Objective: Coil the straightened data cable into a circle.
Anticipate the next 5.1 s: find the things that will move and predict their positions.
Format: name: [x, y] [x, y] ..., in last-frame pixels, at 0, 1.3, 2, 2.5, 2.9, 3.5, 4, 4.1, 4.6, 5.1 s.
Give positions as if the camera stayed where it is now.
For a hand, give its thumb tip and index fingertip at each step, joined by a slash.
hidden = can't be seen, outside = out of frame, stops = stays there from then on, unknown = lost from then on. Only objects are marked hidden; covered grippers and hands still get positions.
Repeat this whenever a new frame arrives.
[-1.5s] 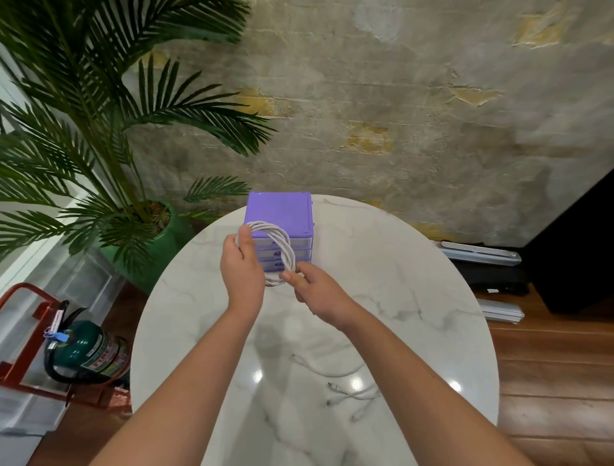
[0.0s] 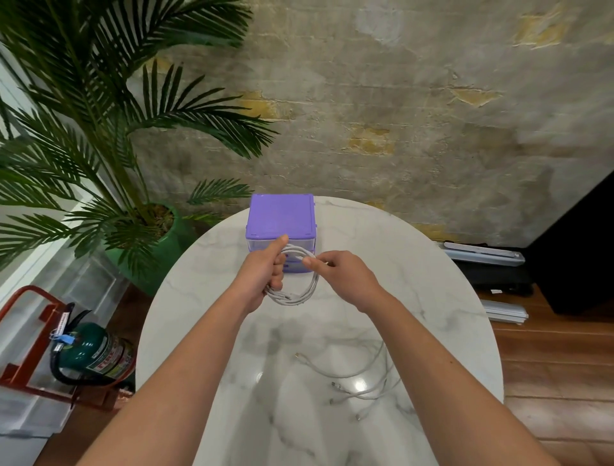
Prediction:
bundle of white data cables: [293, 276] [306, 286] [312, 270] [307, 268] [306, 266] [304, 264] [307, 262] [306, 264] [310, 265] [304, 259]
left hand: [288, 237]/[277, 259] [299, 253]/[306, 265] [305, 235]/[302, 249] [295, 232]/[300, 253] [290, 236]/[295, 250] [285, 233]/[304, 247] [297, 237]/[311, 247] [310, 251]/[309, 257] [324, 297]/[305, 262] [308, 281]/[284, 247]
right hand: [303, 257]/[320, 279] [325, 242]/[335, 267] [341, 244]/[319, 256] [329, 273]/[327, 272] [328, 261]/[312, 268] [321, 257]/[328, 251] [311, 263]/[318, 276] [309, 263]/[319, 281] [328, 246]/[327, 263] [327, 255]/[335, 257]

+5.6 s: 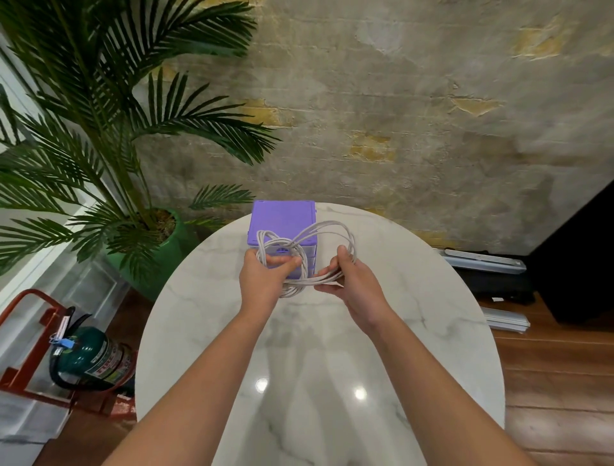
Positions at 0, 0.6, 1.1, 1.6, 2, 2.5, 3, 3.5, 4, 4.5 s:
bundle of white data cables: [298, 259] [307, 258] [284, 255] [298, 264] [292, 264] [292, 269] [296, 278] [305, 276] [309, 281] [326, 283]
left hand: [302, 256]/[275, 257] [286, 251]/[286, 249] [253, 232]/[266, 251] [282, 232]/[285, 262] [278, 231]/[274, 256] [271, 240]/[266, 264] [280, 252]/[293, 265] [287, 242]/[299, 261] [292, 245]/[310, 268] [300, 264]/[316, 275]
right hand: [338, 248]/[327, 270] [362, 239]/[358, 258] [333, 316]/[335, 326] [314, 275]/[319, 291] [301, 279]/[302, 297] [308, 280]/[315, 295] [317, 267]/[319, 280] [326, 265]/[330, 276] [330, 265]/[338, 281] [358, 245]/[367, 279]

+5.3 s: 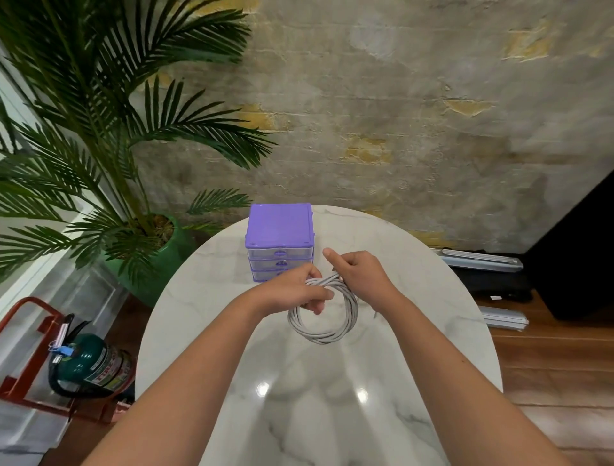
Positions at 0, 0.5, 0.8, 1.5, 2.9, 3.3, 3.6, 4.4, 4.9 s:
bundle of white data cables: [324, 309] [325, 295] [315, 268] [306, 257] [314, 271] [312, 268] [305, 265] [287, 252] [293, 255]
left hand: [335, 294]/[323, 286] [326, 250]/[311, 279] [293, 229]/[290, 262] [276, 224]/[276, 255] [301, 240]/[293, 272] [300, 240]/[293, 269] [299, 240]/[290, 268] [275, 229]/[276, 252] [283, 229]/[285, 252]
right hand: [324, 250]/[354, 273] [339, 233]/[352, 270] [338, 272]/[341, 275] [334, 291]/[328, 299] [326, 273]/[325, 277] [310, 279]/[312, 283] [304, 289]/[304, 305] [301, 287]/[304, 315] [303, 303]/[308, 277]

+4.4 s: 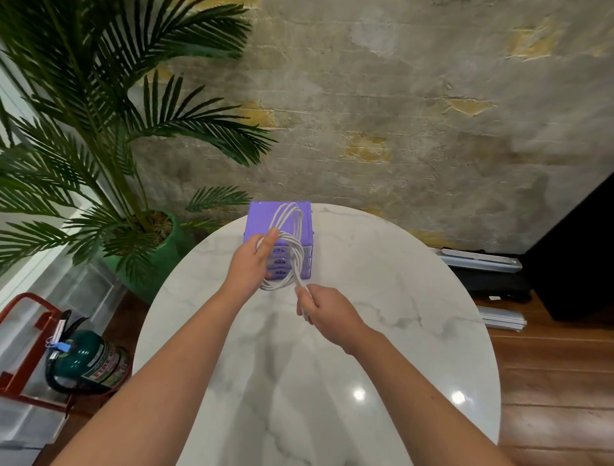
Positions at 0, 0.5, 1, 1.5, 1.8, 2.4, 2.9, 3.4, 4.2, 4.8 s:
bundle of white data cables: [285, 251] [291, 254] [273, 237] [291, 249] [281, 244] [287, 249] [288, 260] [292, 258] [286, 265] [282, 268]
left hand: [274, 227]/[274, 250] [282, 227]/[283, 251] [253, 207]/[258, 236] [279, 220]/[280, 246] [263, 215]/[266, 242] [273, 219]/[274, 244] [276, 227]/[277, 255] [277, 223]/[283, 252] [270, 228]/[270, 250] [240, 231]/[262, 263]
right hand: [299, 286]/[302, 314] [301, 301]/[307, 276] [301, 285]/[307, 306] [300, 266]/[296, 287] [290, 278]/[292, 306] [295, 267]/[299, 297] [298, 275]/[302, 298] [309, 272]/[309, 296] [306, 269]/[318, 292] [304, 266]/[317, 285]

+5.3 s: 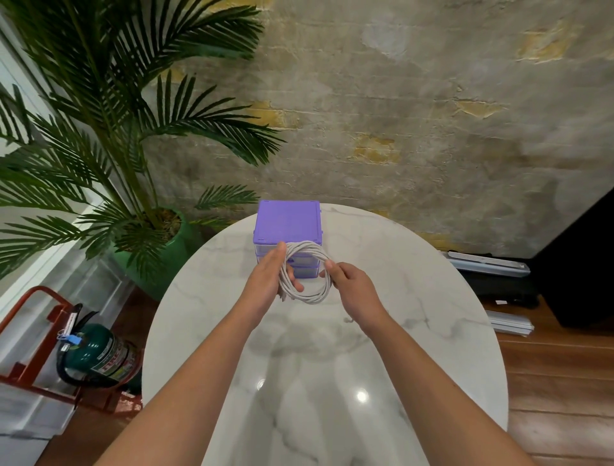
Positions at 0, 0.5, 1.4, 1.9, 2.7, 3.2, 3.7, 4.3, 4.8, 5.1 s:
bundle of white data cables: [306, 272] [318, 281] [303, 276] [311, 265] [318, 271] [319, 266] [320, 267] [310, 266] [290, 265] [300, 266]
left hand: [280, 242]/[295, 269] [318, 277]/[315, 259] [306, 248]/[297, 257] [303, 230]/[302, 247] [308, 236]/[301, 260] [307, 232]/[308, 251] [313, 235]/[308, 254] [308, 234]/[297, 249] [281, 229]/[275, 236] [276, 220]/[281, 243]
right hand: [327, 258]/[326, 279] [343, 245]/[350, 275] [340, 258]/[327, 252] [338, 273]/[341, 287] [347, 264]/[340, 260] [334, 270]/[322, 272] [319, 286]/[329, 277] [315, 279]/[316, 306] [301, 307]/[299, 328] [310, 294]/[306, 300]

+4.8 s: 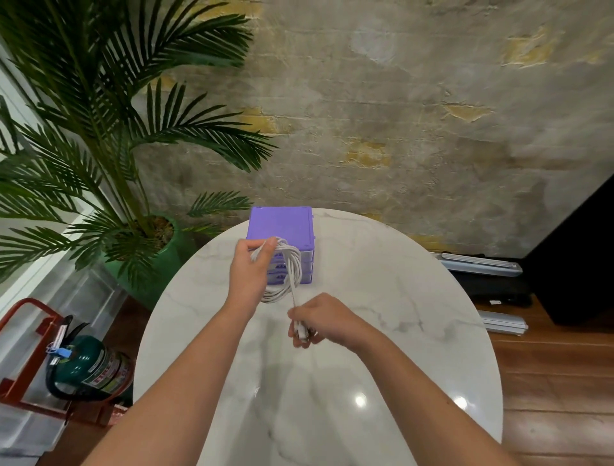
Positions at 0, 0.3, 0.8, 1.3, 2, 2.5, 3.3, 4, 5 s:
bundle of white data cables: [281, 272] [292, 273] [291, 285] [296, 280] [298, 285] [291, 282] [308, 276] [313, 276] [316, 275]
left hand: [272, 236]/[266, 243] [266, 227]/[272, 251] [289, 239]/[282, 255] [298, 237]/[289, 248] [288, 252]/[296, 262] [289, 237]/[276, 257] [298, 262]/[297, 250] [296, 253]/[308, 273] [300, 252]/[311, 265]
right hand: [293, 314]/[292, 336] [302, 301]/[299, 307] [303, 285]/[305, 316] [312, 283]/[308, 316] [324, 277]/[317, 298] [322, 289]/[319, 301] [316, 284]/[314, 288] [316, 273]/[306, 281] [300, 281]/[296, 281]

